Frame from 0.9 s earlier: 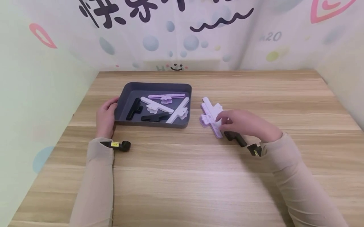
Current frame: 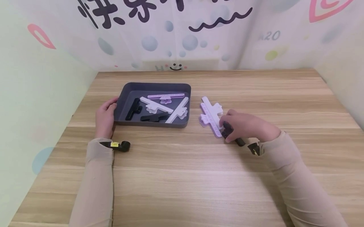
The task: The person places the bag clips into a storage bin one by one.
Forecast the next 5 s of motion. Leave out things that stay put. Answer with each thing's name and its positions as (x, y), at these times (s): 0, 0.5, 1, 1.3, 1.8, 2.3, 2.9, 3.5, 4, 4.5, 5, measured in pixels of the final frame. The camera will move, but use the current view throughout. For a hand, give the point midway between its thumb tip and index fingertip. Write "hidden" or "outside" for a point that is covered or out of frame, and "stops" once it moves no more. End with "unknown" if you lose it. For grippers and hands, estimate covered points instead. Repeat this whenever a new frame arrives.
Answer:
black bag clip: (232, 134) (231, 133) (234, 124) (236, 120) (231, 115) (227, 103) (227, 97) (224, 92) (218, 90) (203, 89) (184, 90)
right hand: (222, 134) (223, 131) (229, 120) (236, 116) (235, 112) (232, 102) (232, 95) (229, 91) (224, 89) (209, 87) (190, 89)

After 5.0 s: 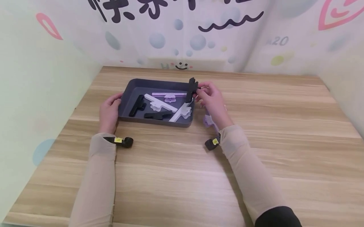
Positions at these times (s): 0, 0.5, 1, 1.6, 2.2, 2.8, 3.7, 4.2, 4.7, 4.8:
black bag clip: (191, 90) (177, 97) (175, 102) (177, 106) (175, 111) (169, 109) stops
right hand: (197, 89) (182, 94) (178, 100) (181, 100) (178, 104) (173, 107) (173, 111) (174, 108) (179, 102) (182, 100)

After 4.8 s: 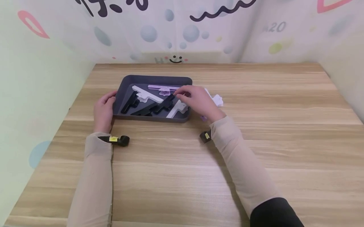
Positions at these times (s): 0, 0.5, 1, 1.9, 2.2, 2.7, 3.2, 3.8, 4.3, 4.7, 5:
white bag clip: (215, 100) (215, 100) (215, 100) (215, 104) (215, 104) (216, 103) (215, 104) (214, 100) (212, 97) (208, 93) (204, 93)
right hand: (176, 95) (196, 88) (209, 94) (216, 99) (217, 100) (217, 101) (216, 103) (215, 100) (212, 98) (209, 95) (204, 93)

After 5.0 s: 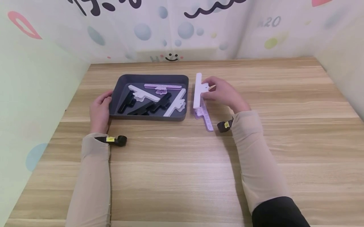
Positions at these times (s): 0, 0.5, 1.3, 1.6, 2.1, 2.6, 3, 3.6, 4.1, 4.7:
white bag clip: (199, 90) (187, 93) (180, 94) (177, 97) (176, 99) (174, 100) (174, 100) (172, 102) (172, 102) (169, 103)
right hand: (201, 91) (189, 93) (182, 94) (179, 95) (177, 99) (176, 101) stops

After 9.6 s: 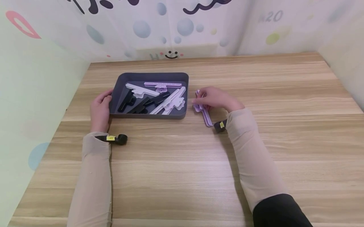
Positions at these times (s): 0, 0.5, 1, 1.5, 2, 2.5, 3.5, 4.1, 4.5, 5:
purple bag clip: (203, 108) (203, 106) (202, 107) (201, 104) (199, 99) (199, 95) (199, 92) (200, 86) (194, 82) (181, 83)
right hand: (195, 103) (197, 100) (201, 98) (204, 96) (204, 94) (205, 90) (206, 89) (206, 84) (200, 79) (187, 81)

